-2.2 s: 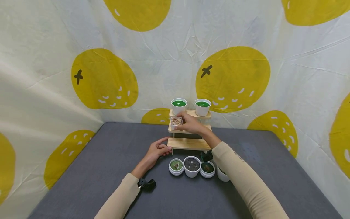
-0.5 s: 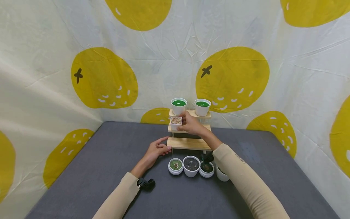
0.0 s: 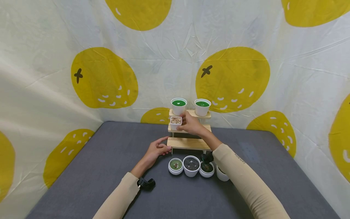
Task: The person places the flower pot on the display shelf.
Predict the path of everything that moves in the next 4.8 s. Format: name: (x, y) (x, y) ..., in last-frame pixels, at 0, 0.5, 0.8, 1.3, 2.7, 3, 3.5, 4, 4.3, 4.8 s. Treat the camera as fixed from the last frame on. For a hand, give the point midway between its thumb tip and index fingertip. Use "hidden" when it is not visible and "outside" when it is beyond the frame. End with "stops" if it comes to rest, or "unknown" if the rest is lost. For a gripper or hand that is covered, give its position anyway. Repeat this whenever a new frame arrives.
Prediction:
small round white pot with blue-gray filling: hidden hidden (241, 177) (241, 177) (241, 177) (241, 177) (242, 176) (241, 175) (240, 172) (240, 170)
right hand: (182, 123) (185, 123) (192, 124) (208, 127) (241, 160) (241, 167) (242, 173) (243, 175) (242, 172) (241, 169)

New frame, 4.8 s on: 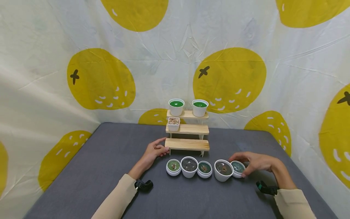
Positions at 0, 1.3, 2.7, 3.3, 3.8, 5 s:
small round white pot with blue-gray filling: (237, 169) (236, 160) (220, 135) (212, 129) (204, 126) (193, 124)
right hand: (239, 169) (237, 160) (220, 135) (212, 129) (205, 126) (195, 124)

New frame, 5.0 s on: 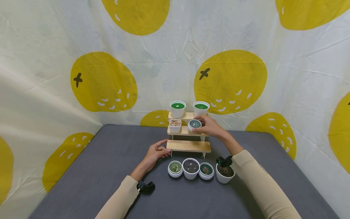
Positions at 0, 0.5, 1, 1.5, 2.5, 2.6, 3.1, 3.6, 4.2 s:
right hand: (196, 125) (193, 126) (193, 126) (192, 125) (193, 125) (193, 125) (193, 125) (197, 125) (216, 137)

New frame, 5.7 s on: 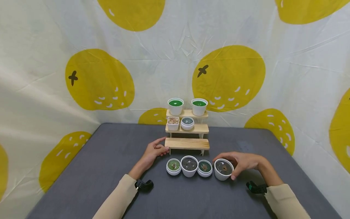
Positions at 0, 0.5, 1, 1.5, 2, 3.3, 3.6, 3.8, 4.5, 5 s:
tapered white pot with dark brown filling: (224, 169) (223, 169) (223, 168) (222, 166) (221, 162) (215, 137) (213, 133) (212, 130) (209, 122) (206, 120)
right hand: (226, 170) (225, 171) (225, 170) (224, 167) (222, 162) (215, 136) (214, 132) (212, 128) (211, 121) (209, 119)

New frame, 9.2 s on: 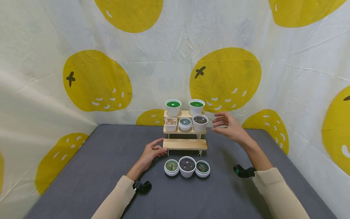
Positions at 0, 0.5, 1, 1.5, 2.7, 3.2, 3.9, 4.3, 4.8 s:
right hand: (216, 123) (206, 155) (203, 163) (203, 168) (204, 170) (204, 171) (205, 168) stops

